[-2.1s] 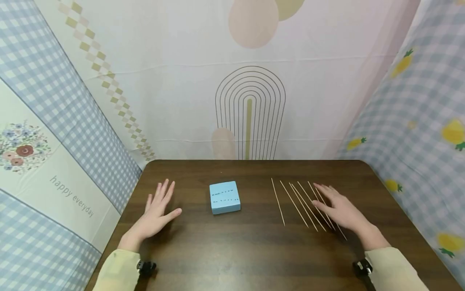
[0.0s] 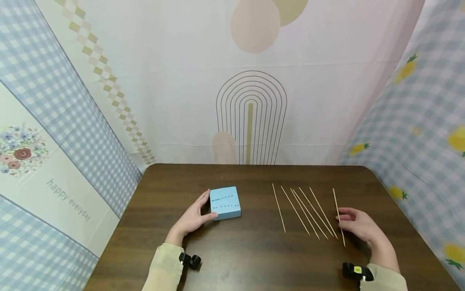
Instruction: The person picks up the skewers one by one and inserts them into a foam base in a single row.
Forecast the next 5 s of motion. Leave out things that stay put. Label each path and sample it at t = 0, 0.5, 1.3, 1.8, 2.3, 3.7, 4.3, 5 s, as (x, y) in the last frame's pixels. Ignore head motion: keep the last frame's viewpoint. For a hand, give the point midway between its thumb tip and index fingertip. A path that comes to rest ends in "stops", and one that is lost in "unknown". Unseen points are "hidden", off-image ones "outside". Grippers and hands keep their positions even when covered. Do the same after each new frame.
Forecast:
thin wooden skewer: (339, 217) (331, 197) (276, 175) (232, 174) (219, 188) (213, 189) (211, 191) (211, 193)
right hand: (339, 215) (327, 198) (273, 180) (232, 188) (218, 196) (214, 197) (213, 199) (213, 202)

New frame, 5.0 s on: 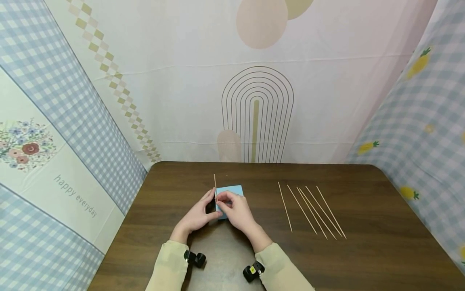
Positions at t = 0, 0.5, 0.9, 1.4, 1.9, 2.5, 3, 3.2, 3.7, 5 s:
right hand: (218, 200) (218, 201) (218, 201) (218, 202) (221, 200) (267, 195) (319, 201) (326, 205) (333, 209) (335, 210)

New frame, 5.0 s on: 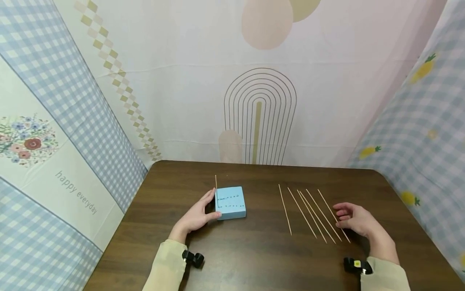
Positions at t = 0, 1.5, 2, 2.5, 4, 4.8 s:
thin wooden skewer: (334, 216) (340, 208) (338, 204) (336, 200) (277, 181) (242, 173)
right hand: (336, 215) (341, 207) (341, 204) (339, 204) (276, 194) (238, 188)

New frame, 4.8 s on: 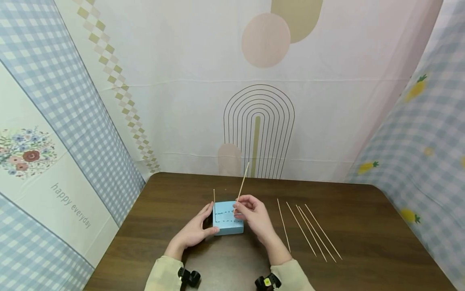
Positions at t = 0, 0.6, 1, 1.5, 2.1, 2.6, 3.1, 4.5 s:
thin wooden skewer: (241, 188) (229, 195) (227, 198) (223, 200) (220, 202) stops
right hand: (237, 203) (225, 207) (223, 209) (221, 211) (220, 212) stops

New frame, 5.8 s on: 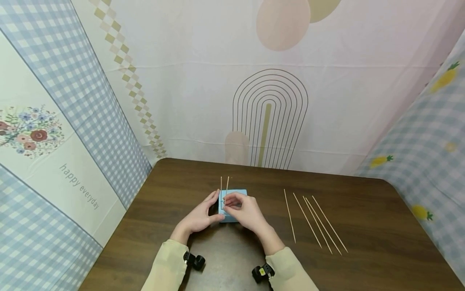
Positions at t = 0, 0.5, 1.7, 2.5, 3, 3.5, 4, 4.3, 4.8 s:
thin wooden skewer: (330, 224) (330, 224) (330, 224) (331, 226) (332, 225) (336, 220) (338, 207) (337, 203) (323, 187)
right hand: (225, 203) (245, 195) (332, 223) (332, 227) (334, 226) (337, 222) (337, 208) (338, 204) (313, 198)

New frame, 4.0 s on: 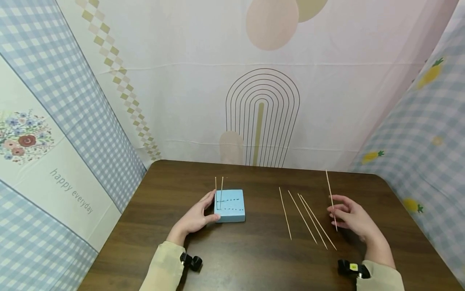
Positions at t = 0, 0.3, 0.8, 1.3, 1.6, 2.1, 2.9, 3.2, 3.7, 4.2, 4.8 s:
thin wooden skewer: (331, 201) (330, 197) (316, 182) (263, 177) (244, 178) (233, 185) (229, 190) (229, 191) stops
right hand: (332, 203) (332, 198) (308, 194) (254, 191) (236, 192) (228, 198) (226, 202) stops

